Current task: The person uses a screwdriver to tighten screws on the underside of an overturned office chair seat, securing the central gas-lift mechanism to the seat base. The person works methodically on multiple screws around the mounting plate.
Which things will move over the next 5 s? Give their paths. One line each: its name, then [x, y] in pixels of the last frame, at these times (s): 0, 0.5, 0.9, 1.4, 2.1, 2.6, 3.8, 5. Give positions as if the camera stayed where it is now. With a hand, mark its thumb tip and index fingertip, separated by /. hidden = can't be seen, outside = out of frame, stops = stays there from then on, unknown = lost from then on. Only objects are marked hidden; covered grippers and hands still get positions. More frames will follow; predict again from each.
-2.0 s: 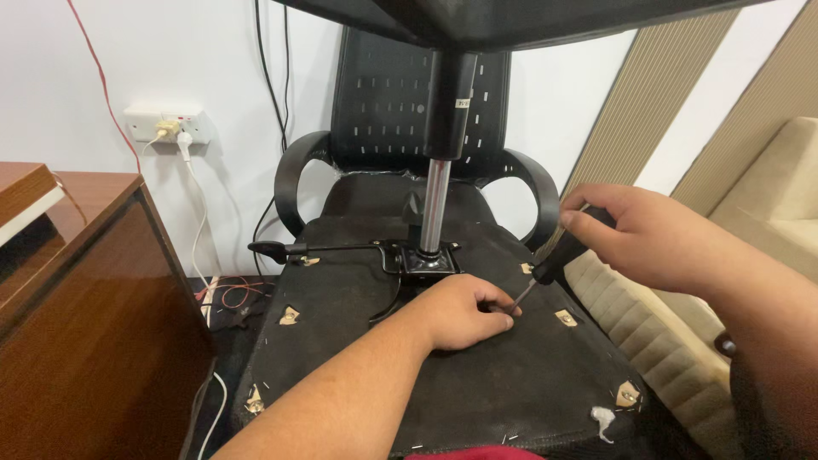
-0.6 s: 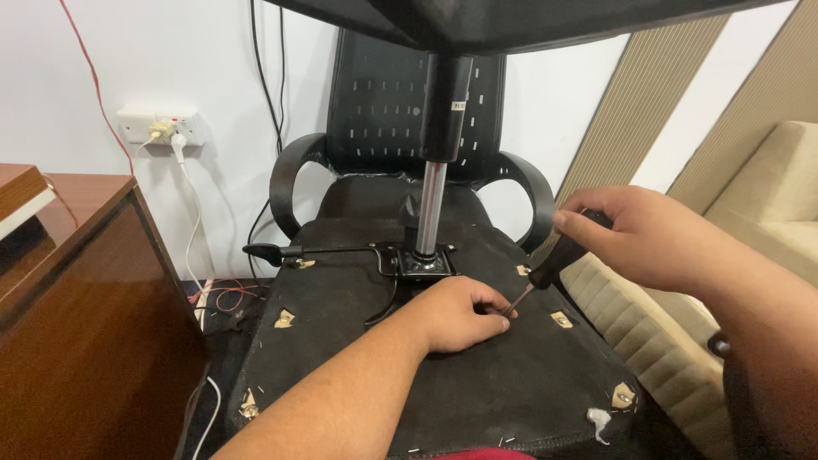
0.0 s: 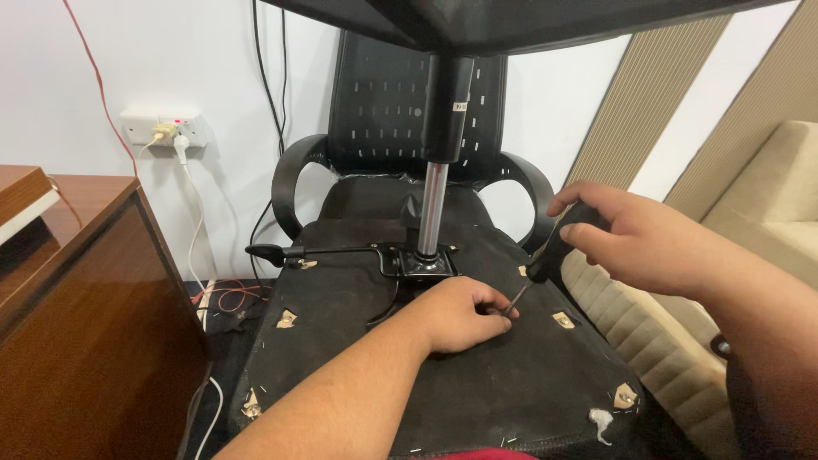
right hand: [569, 235]/[552, 216] [563, 235]/[561, 222] [569, 225]/[551, 212] [566, 219]/[569, 237] [557, 229]/[557, 223] [563, 218]/[566, 226] [555, 221]/[550, 217] [561, 217]/[565, 226]

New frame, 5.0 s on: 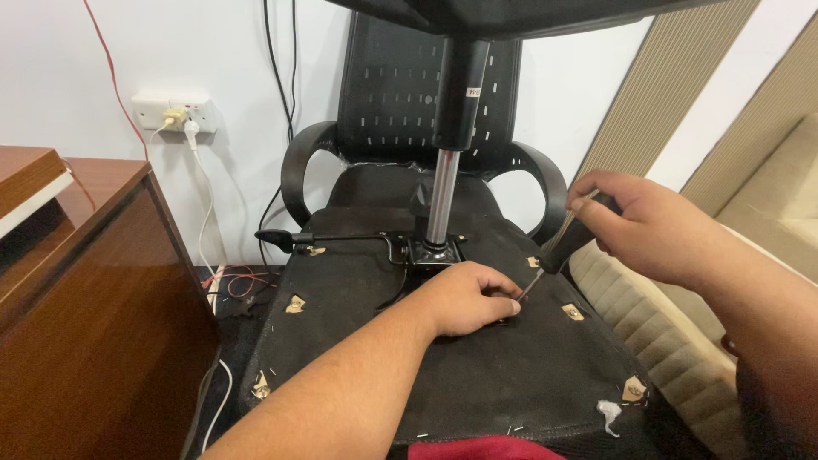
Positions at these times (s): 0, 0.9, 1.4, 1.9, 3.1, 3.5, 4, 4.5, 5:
right hand: [574, 206]/[577, 215] [572, 201]/[570, 210] [588, 207]/[586, 210] [587, 207]/[564, 202] [581, 205]/[568, 203] [565, 188]/[566, 217] [563, 203]/[568, 212] [581, 206]/[573, 208] [580, 201]/[575, 205]

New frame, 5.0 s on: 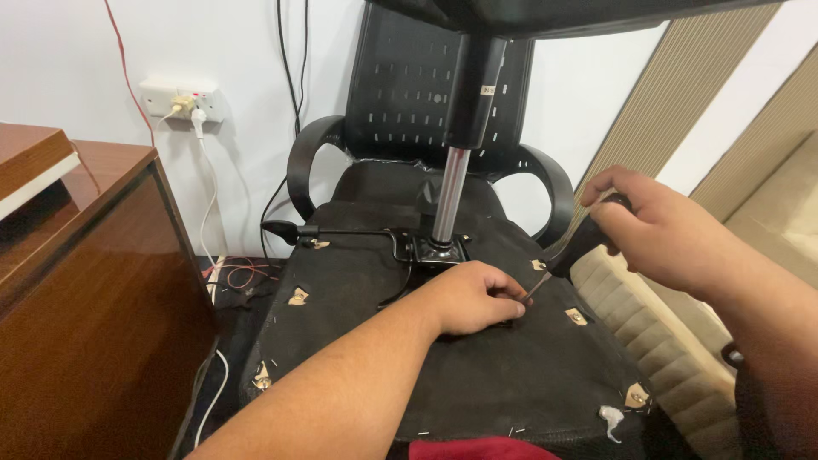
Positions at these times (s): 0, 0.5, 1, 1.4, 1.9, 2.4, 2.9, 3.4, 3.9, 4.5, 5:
right hand: [592, 204]/[587, 208] [574, 208]/[580, 214] [581, 206]/[589, 215] [575, 194]/[586, 210] [598, 205]/[574, 199] [573, 200]/[586, 211] [588, 206]/[566, 196] [587, 192]/[591, 201] [593, 199]/[591, 210] [582, 204]/[589, 212] [588, 216]/[597, 220]

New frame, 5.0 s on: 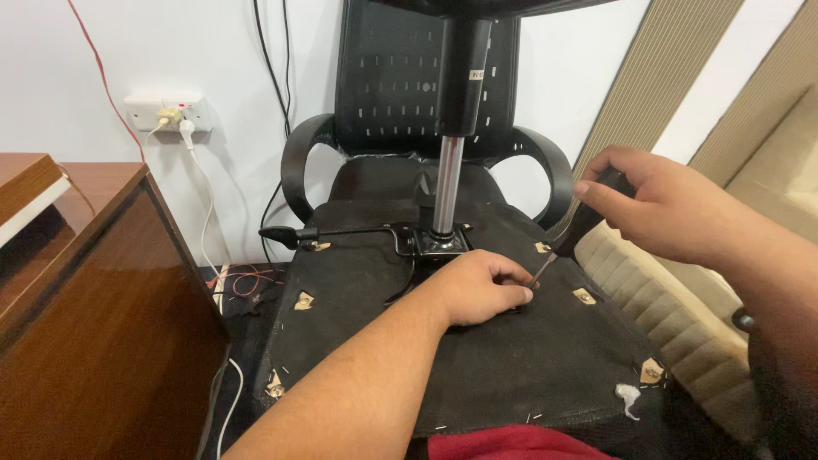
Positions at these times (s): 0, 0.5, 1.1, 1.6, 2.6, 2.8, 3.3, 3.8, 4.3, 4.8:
right hand: [586, 193]/[596, 197] [597, 195]/[595, 196] [570, 179]/[578, 196] [586, 200]/[582, 181] [569, 193]/[584, 190] [583, 185]/[597, 194] [587, 186]/[579, 185] [595, 188]/[568, 179] [588, 178]/[590, 196] [595, 182]/[573, 180]

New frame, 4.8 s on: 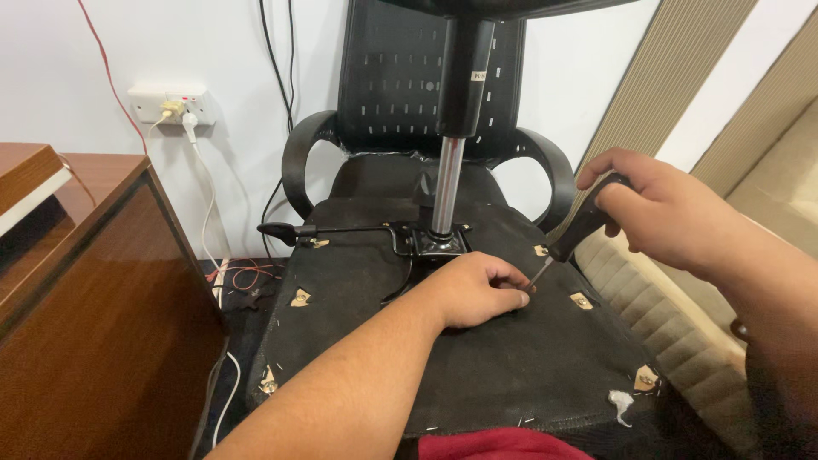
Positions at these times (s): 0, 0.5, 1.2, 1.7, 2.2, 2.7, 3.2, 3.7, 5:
right hand: [595, 187]/[573, 184] [586, 184]/[593, 199] [588, 188]/[581, 188] [591, 193]/[591, 202] [572, 195]/[576, 193] [595, 194]/[600, 203] [593, 195]/[573, 182] [588, 186]/[592, 196] [593, 191]/[577, 185]

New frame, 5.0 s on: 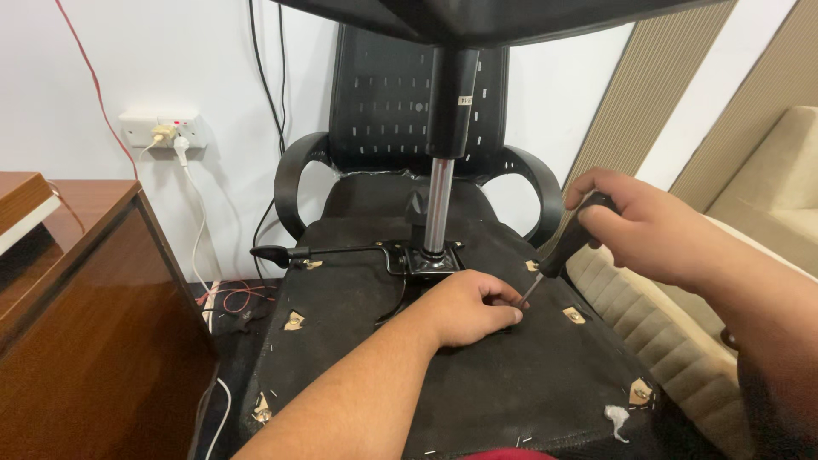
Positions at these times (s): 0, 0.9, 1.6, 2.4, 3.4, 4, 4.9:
right hand: [580, 209]/[564, 202] [581, 215]/[555, 204] [553, 201]/[567, 209] [579, 209]/[564, 208] [564, 207]/[569, 211] [546, 205]/[554, 209] [558, 205]/[565, 213]

